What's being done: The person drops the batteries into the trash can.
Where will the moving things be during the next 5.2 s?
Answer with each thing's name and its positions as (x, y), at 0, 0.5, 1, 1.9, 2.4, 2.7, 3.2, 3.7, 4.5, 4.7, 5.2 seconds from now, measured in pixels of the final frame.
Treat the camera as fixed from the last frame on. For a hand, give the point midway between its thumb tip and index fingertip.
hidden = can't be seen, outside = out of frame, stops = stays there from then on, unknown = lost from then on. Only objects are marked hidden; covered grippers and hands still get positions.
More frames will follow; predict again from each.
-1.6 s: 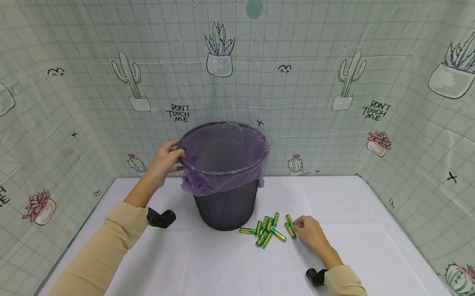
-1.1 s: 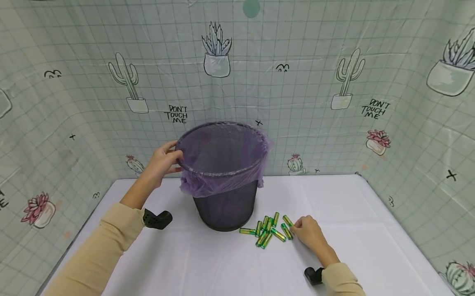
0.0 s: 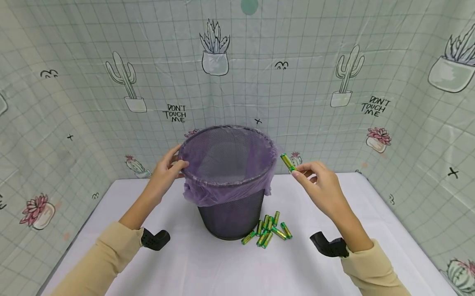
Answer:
green and gold battery: (288, 163) (260, 156) hidden hidden hidden hidden hidden hidden hidden hidden hidden
green and gold battery: (286, 230) (286, 230) (286, 230) (286, 230) (286, 230) (286, 230) (286, 230) (286, 230) (289, 230) (290, 223) (293, 193)
right hand: (295, 172) (271, 164) (268, 164) (290, 196) (294, 220) (294, 231) (294, 235) (292, 235) (296, 233) (296, 227) (302, 197)

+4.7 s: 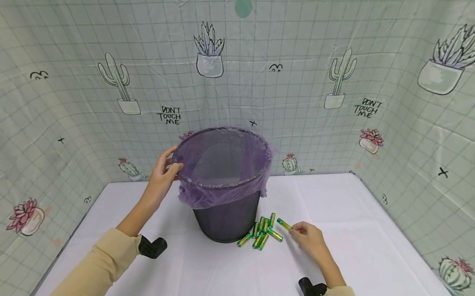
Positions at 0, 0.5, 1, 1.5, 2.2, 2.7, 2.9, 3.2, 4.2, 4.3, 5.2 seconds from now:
green and gold battery: (285, 224) (289, 194) (275, 169) (257, 164) hidden hidden hidden hidden hidden hidden hidden
right hand: (292, 228) (297, 198) (285, 175) (267, 168) (267, 168) (278, 181) (282, 190) (286, 204) (283, 233) (283, 235) (283, 238)

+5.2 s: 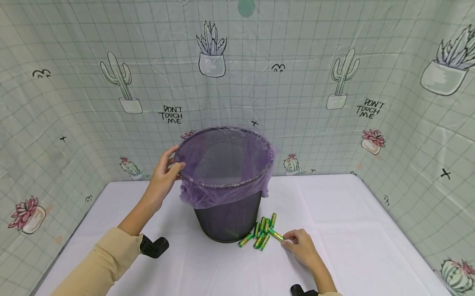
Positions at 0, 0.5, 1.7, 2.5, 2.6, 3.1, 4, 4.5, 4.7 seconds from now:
green and gold battery: (276, 235) (277, 235) (278, 235) (286, 206) (287, 196) (274, 168) hidden hidden hidden
right hand: (284, 239) (284, 238) (287, 237) (296, 210) (297, 201) (287, 172) (269, 171) (279, 190) (280, 200)

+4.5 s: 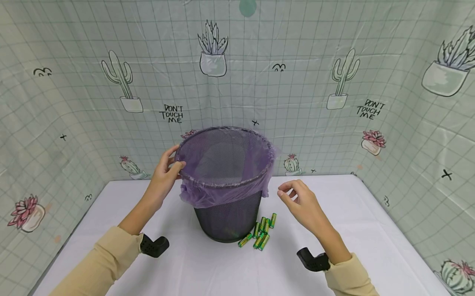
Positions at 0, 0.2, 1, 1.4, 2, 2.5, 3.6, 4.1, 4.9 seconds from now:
green and gold battery: (272, 220) (272, 220) (272, 220) (272, 220) (275, 221) (274, 221) (282, 205) (285, 182) hidden
right hand: (279, 190) (280, 200) (279, 221) (277, 223) (278, 225) (279, 226) (286, 208) (289, 185) (261, 167)

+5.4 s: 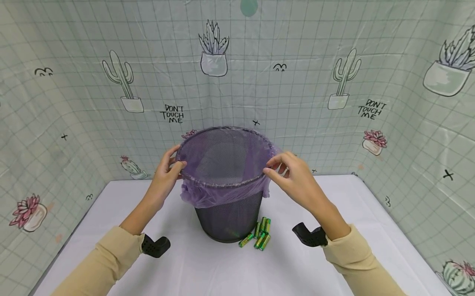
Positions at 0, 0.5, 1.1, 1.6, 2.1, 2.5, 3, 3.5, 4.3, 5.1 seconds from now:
green and gold battery: (267, 225) (267, 225) (267, 225) (267, 225) (267, 225) (267, 225) (268, 223) (267, 225) (270, 224) (284, 188)
right hand: (268, 169) (278, 186) (276, 214) (273, 230) (270, 231) (270, 230) (271, 230) (272, 231) (277, 226) (292, 192)

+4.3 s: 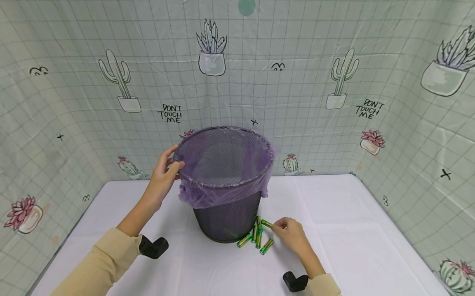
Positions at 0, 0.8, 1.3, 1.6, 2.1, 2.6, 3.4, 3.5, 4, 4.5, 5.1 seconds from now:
green and gold battery: (268, 224) (282, 188) (268, 168) (258, 167) hidden hidden hidden hidden hidden hidden hidden
right hand: (275, 226) (291, 192) (278, 171) (267, 168) (273, 173) (277, 203) (267, 225) (266, 226) (264, 230) stops

